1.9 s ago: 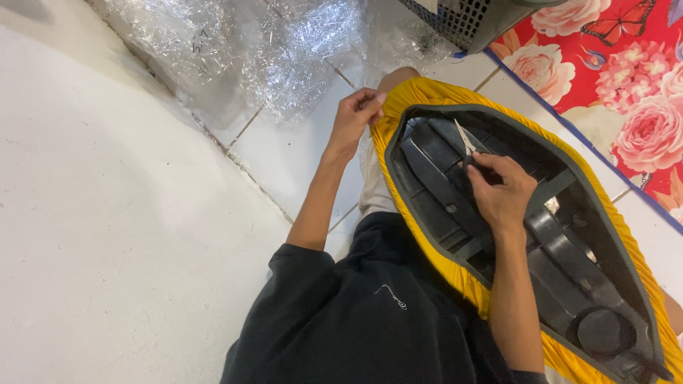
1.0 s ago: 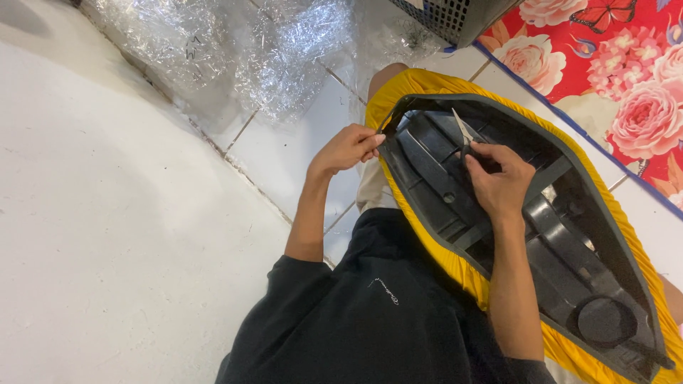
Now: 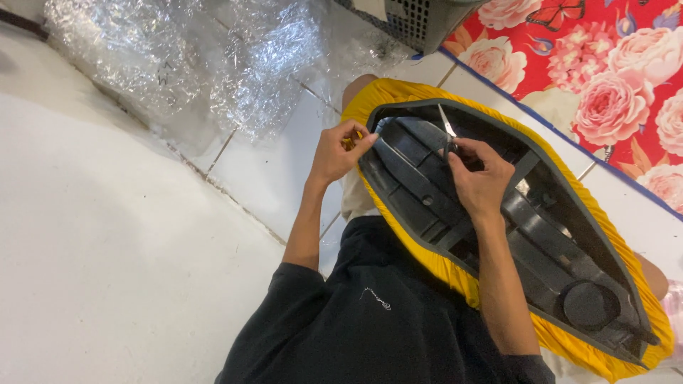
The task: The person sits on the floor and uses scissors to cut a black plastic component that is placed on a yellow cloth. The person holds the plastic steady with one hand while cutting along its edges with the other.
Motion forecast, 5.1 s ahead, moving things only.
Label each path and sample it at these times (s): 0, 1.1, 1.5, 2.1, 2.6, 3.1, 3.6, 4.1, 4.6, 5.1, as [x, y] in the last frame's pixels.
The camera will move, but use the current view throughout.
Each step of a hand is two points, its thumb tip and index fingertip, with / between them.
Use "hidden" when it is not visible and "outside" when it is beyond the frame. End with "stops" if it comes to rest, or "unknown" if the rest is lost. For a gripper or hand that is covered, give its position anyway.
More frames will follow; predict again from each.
black-handled scissors: [451, 138] [441, 176] stops
black motorcycle seat with yellow cover: [504, 219] [511, 225] [515, 225] [518, 230] stops
left hand: [377, 137]/[371, 138] [434, 73]/[431, 92] [430, 77]/[434, 86] [449, 117]/[457, 103] [459, 112]/[454, 110] [461, 92]/[445, 108] [488, 138]/[505, 123] [516, 145]/[535, 138] [532, 144]/[537, 140] [541, 159]/[541, 151]
right hand: [447, 152]/[452, 140] [532, 121]/[529, 124] [532, 124]/[522, 124] [501, 145]/[517, 119] [509, 127]/[505, 129] [506, 118]/[501, 126] [545, 190]/[556, 155] [561, 166]/[546, 155] [565, 147]/[550, 150] [564, 149]/[551, 146]

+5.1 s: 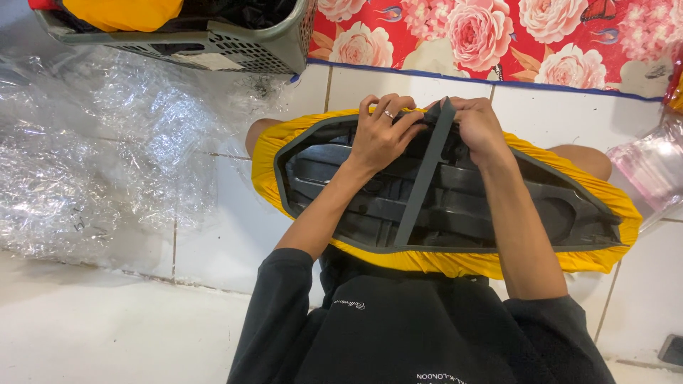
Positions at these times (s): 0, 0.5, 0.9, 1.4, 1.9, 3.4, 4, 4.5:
black-handled scissors: [358, 177] [358, 177] [358, 177] [358, 177] hidden [361, 167] [477, 138] [471, 119]
black motorcycle seat with yellow cover: [442, 194] [442, 195] [444, 195] [453, 192] [463, 197] [449, 191] stops
left hand: [423, 123]/[420, 116] [417, 125]/[411, 125] [420, 135]/[408, 124] [426, 143]/[440, 102] [413, 112]/[423, 109] [413, 96]/[420, 98] [406, 106]/[423, 108] [403, 106]/[422, 105]
right hand: [434, 106]/[422, 110] [431, 111]/[423, 108] [428, 113]/[427, 113] [443, 125]/[436, 110] [444, 98]/[437, 109] [387, 175]/[377, 179] [482, 161]/[487, 128] [482, 130]/[475, 109]

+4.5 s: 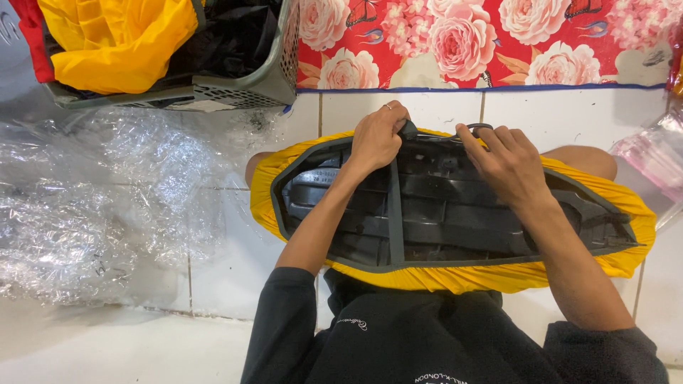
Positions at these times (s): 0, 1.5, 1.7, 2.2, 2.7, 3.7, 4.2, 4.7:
black-handled scissors: [457, 137] [451, 159] [450, 179] [449, 155] [451, 153] [438, 159] [448, 138] [449, 137]
right hand: [470, 146]/[459, 126] [457, 168]/[452, 150] [454, 183]/[453, 172] [450, 163]/[452, 151] [455, 161]/[452, 146] [450, 174]/[448, 143] [463, 150]/[454, 128] [465, 145]/[456, 133]

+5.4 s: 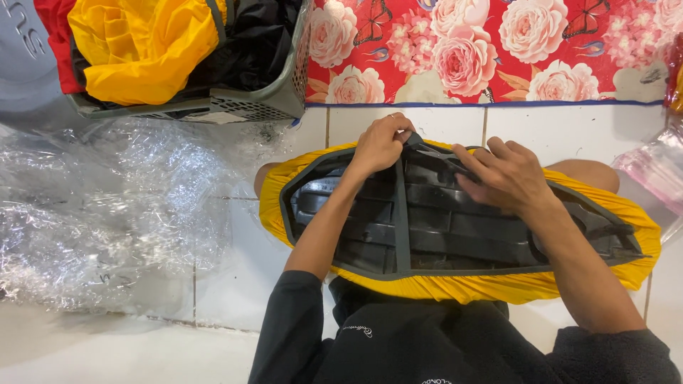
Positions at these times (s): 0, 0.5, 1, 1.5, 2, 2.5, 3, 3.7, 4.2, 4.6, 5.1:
black-handled scissors: [448, 157] [440, 159] [443, 175] [444, 161] [444, 170] [442, 173] [438, 170] [437, 162] [432, 164] [437, 167] [431, 161]
right hand: [460, 173]/[455, 150] [453, 173]/[447, 155] [454, 186]/[450, 169] [455, 176]/[453, 158] [456, 179]/[452, 165] [443, 172]/[432, 187] [434, 169]/[434, 186] [435, 176]/[449, 164] [428, 173]/[443, 166] [435, 182]/[452, 169] [426, 174]/[445, 160]

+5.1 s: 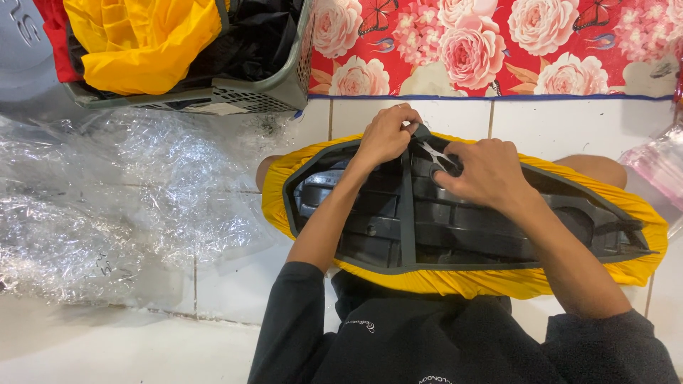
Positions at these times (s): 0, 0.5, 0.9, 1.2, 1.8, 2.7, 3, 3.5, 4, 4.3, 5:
black-handled scissors: [438, 156] [440, 156] [449, 165] [449, 159] [450, 158] [447, 156] [448, 155] [453, 156] [454, 164] [451, 156] [449, 154]
right hand: [433, 169]/[452, 155] [436, 163]/[443, 152] [447, 176]/[463, 168] [450, 169]/[458, 165] [452, 165]/[452, 159] [451, 175]/[461, 153] [455, 173]/[461, 150] [460, 171]/[459, 151] [466, 177]/[457, 161] [461, 174]/[460, 153] [460, 171]/[459, 147]

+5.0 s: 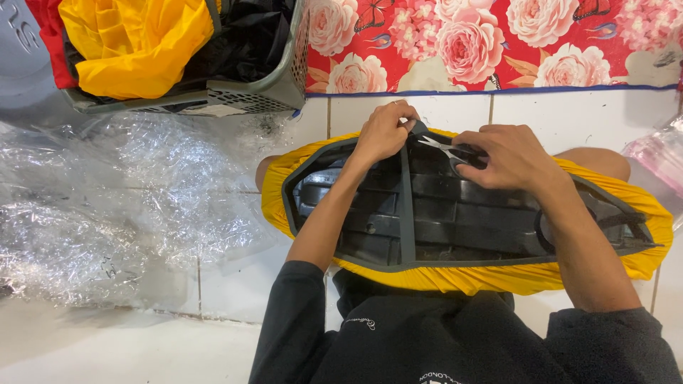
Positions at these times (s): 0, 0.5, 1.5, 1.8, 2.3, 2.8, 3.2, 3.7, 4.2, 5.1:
black-handled scissors: [447, 149] [451, 157] [431, 159] [422, 158] [425, 159] [432, 174] [436, 162] [434, 155] [436, 152] [448, 160]
right hand: [458, 166]/[457, 142] [453, 170]/[457, 160] [426, 169]/[442, 168] [414, 171]/[433, 166] [417, 172]/[435, 166] [429, 186]/[440, 177] [432, 179]/[449, 159] [439, 174]/[447, 148] [441, 172]/[449, 147] [451, 175]/[454, 153]

